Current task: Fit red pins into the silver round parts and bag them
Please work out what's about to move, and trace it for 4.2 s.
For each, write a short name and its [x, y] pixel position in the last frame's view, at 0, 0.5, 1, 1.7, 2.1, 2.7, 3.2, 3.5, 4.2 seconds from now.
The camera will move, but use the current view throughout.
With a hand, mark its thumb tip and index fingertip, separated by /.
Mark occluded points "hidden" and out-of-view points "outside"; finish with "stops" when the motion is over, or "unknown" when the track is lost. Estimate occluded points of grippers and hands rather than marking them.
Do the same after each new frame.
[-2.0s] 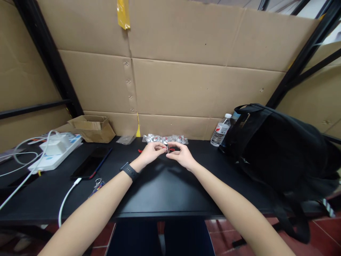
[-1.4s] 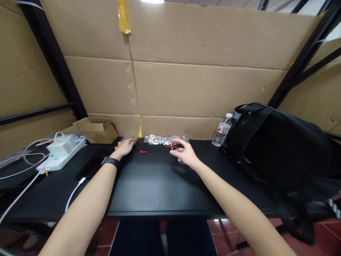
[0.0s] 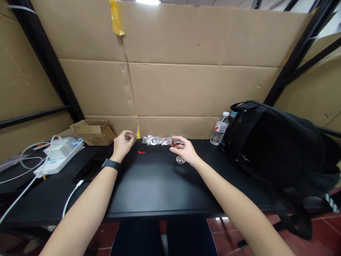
silver round part with red pin: [175, 144] [177, 143] [174, 150] [173, 158] [165, 158] [164, 157] [160, 154] [160, 154] [164, 155]
small clear plastic bag: [131, 138] [161, 151] [162, 153] [162, 155] [161, 155] [162, 156] [160, 157] [162, 157] [164, 155]
left hand: [134, 138]/[133, 133] [166, 162]/[166, 162] [162, 165]/[167, 159] [158, 170]/[168, 164] [158, 171]/[168, 166] [157, 169]/[169, 168] [150, 158]/[160, 153] [159, 159]/[158, 158] [161, 155]/[163, 149]
right hand: [171, 149]/[171, 138] [173, 149]/[173, 139] [173, 155]/[171, 149] [172, 164]/[170, 159] [169, 163]/[168, 160] [168, 157]/[171, 155] [167, 156]/[167, 154] [168, 159]/[167, 158] [172, 155]/[168, 149]

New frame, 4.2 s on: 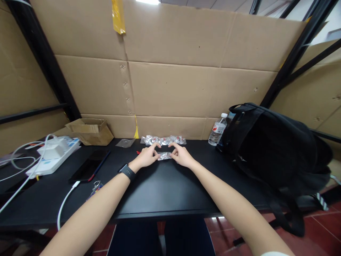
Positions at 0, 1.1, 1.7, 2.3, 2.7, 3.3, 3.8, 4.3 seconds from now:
silver round part with red pin: [164, 156] [166, 155] [167, 150] [168, 152] [160, 146] stops
small clear plastic bag: [164, 156] [166, 155] [166, 151] [168, 152] [159, 146] stops
red pin: [139, 152] [139, 152] [139, 152] [139, 152] [139, 152] [142, 152] [151, 155] [163, 152]
silver round disc: [179, 160] [179, 160] [179, 160] hidden hidden [179, 159] [176, 161] [171, 151]
left hand: [160, 156]/[162, 149] [163, 154]/[162, 157] [161, 154]/[161, 147] [168, 163]/[172, 155] [165, 159]/[164, 154] [143, 152]/[145, 148] [151, 157]/[152, 158] [164, 153]/[163, 153]
right hand: [171, 155]/[167, 149] [168, 158]/[166, 153] [170, 153]/[170, 152] [172, 154]/[170, 146] [171, 154]/[169, 154] [182, 168]/[177, 159] [181, 167]/[174, 159] [175, 158]/[172, 148]

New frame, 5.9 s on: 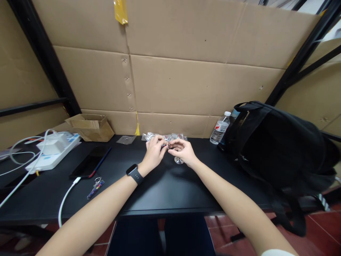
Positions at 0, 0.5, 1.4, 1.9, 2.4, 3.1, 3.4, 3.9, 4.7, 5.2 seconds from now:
red pin: hidden hidden hidden [161, 153] [163, 153] [165, 150] [167, 146] [167, 146] [170, 152] [171, 156]
silver round disc: [169, 146] [171, 148] [176, 149] [182, 151] hidden hidden hidden hidden hidden hidden
silver round disc: [179, 160] [179, 160] [179, 160] [179, 160] [179, 161] [178, 161] [171, 145] [169, 146] [170, 147] [171, 159]
left hand: [167, 146]/[168, 145] [169, 147]/[169, 148] [160, 155]/[160, 158] [162, 155]/[162, 156] [164, 155]/[165, 155] [165, 149]/[166, 151] [167, 146]/[167, 147] [166, 146]/[167, 148] [168, 149]/[170, 149] [170, 156]/[171, 157]
right hand: [169, 152]/[171, 145] [171, 149]/[170, 150] [179, 148]/[180, 149] [185, 148]/[185, 150] [181, 167]/[175, 159] [181, 166]/[174, 159] [170, 152]/[171, 141] [168, 154]/[170, 142] [171, 149]/[171, 152] [173, 155]/[173, 157]

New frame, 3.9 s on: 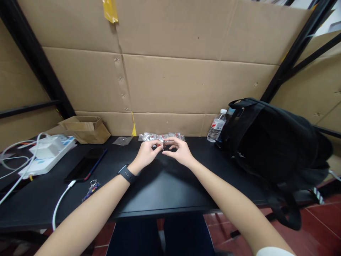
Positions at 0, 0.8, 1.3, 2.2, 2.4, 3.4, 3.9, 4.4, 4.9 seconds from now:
red pin: [163, 146] [165, 152] [167, 156] [161, 158] [161, 158] [166, 148] [168, 146] [171, 144] [182, 154]
silver round disc: hidden hidden hidden [181, 152] [181, 152] [166, 148] [168, 146] [171, 144] [180, 155]
silver round disc: [165, 146] [165, 147] [167, 158] [161, 162] [161, 162] [164, 148] [167, 146] [170, 144] [179, 155]
small clear plastic bag: [123, 141] [123, 141] [123, 141] [123, 141] [123, 141] [123, 141] [123, 141] [129, 145] [169, 156]
left hand: [162, 146]/[163, 147] [164, 149]/[165, 149] [166, 156]/[167, 157] [160, 159]/[162, 162] [161, 160]/[161, 162] [165, 149]/[163, 149] [147, 140]/[148, 135] [136, 153]/[137, 150] [171, 176]/[180, 168]
right hand: [163, 153]/[165, 141] [166, 148]/[167, 151] [169, 155]/[169, 157] [183, 151]/[181, 152] [183, 151]/[182, 153] [165, 148]/[164, 142] [169, 145]/[167, 139] [169, 146]/[168, 138] [182, 162]/[175, 155]

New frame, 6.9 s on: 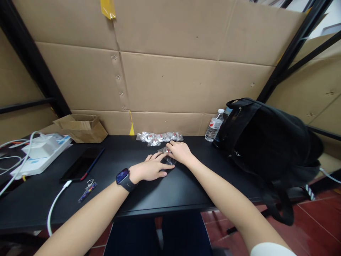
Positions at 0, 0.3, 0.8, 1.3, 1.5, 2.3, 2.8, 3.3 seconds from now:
red pin: [173, 151] [171, 149] hidden hidden hidden [167, 149] [168, 149] [167, 143]
silver round disc: [172, 151] [171, 150] [168, 150] [169, 148] [168, 151] [166, 150] [167, 149] [167, 143]
silver round disc: [171, 152] [170, 150] [167, 150] [168, 148] [167, 151] [166, 150] [166, 149] [167, 143]
small clear plastic bag: [168, 156] [169, 151] [167, 152] [169, 148] [168, 151] [166, 151] [167, 150] [166, 143]
left hand: [166, 174]/[174, 168] [165, 166]/[172, 164] [164, 153]/[165, 149] [164, 152]/[164, 153] [161, 152]/[162, 145] [163, 151]/[163, 152] [162, 154]/[162, 148] [165, 160]/[167, 152]
right hand: [168, 153]/[167, 148] [173, 154]/[171, 148] [173, 153]/[173, 154] [175, 151]/[176, 149] [175, 152]/[171, 143] [170, 148]/[169, 152] [171, 151]/[170, 146] [172, 148]/[170, 146]

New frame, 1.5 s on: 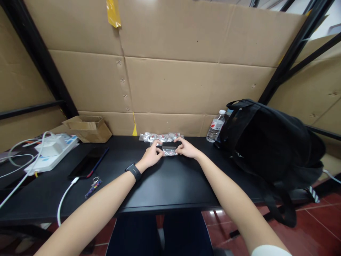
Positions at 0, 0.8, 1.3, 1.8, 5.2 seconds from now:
silver round disc: [169, 151] [168, 150] [168, 150] [168, 143] [168, 143]
silver round disc: [169, 151] [167, 150] [168, 150] [168, 143] [168, 143]
small clear plastic bag: [169, 151] [168, 151] [168, 150] [167, 144] [167, 144]
left hand: [163, 153]/[164, 145] [164, 152]/[165, 152] [163, 154]/[164, 148] [167, 160]/[169, 152] [144, 185]/[147, 173]
right hand: [176, 152]/[173, 143] [171, 148]/[170, 152] [173, 151]/[172, 146] [174, 149]/[171, 147] [190, 180]/[188, 173]

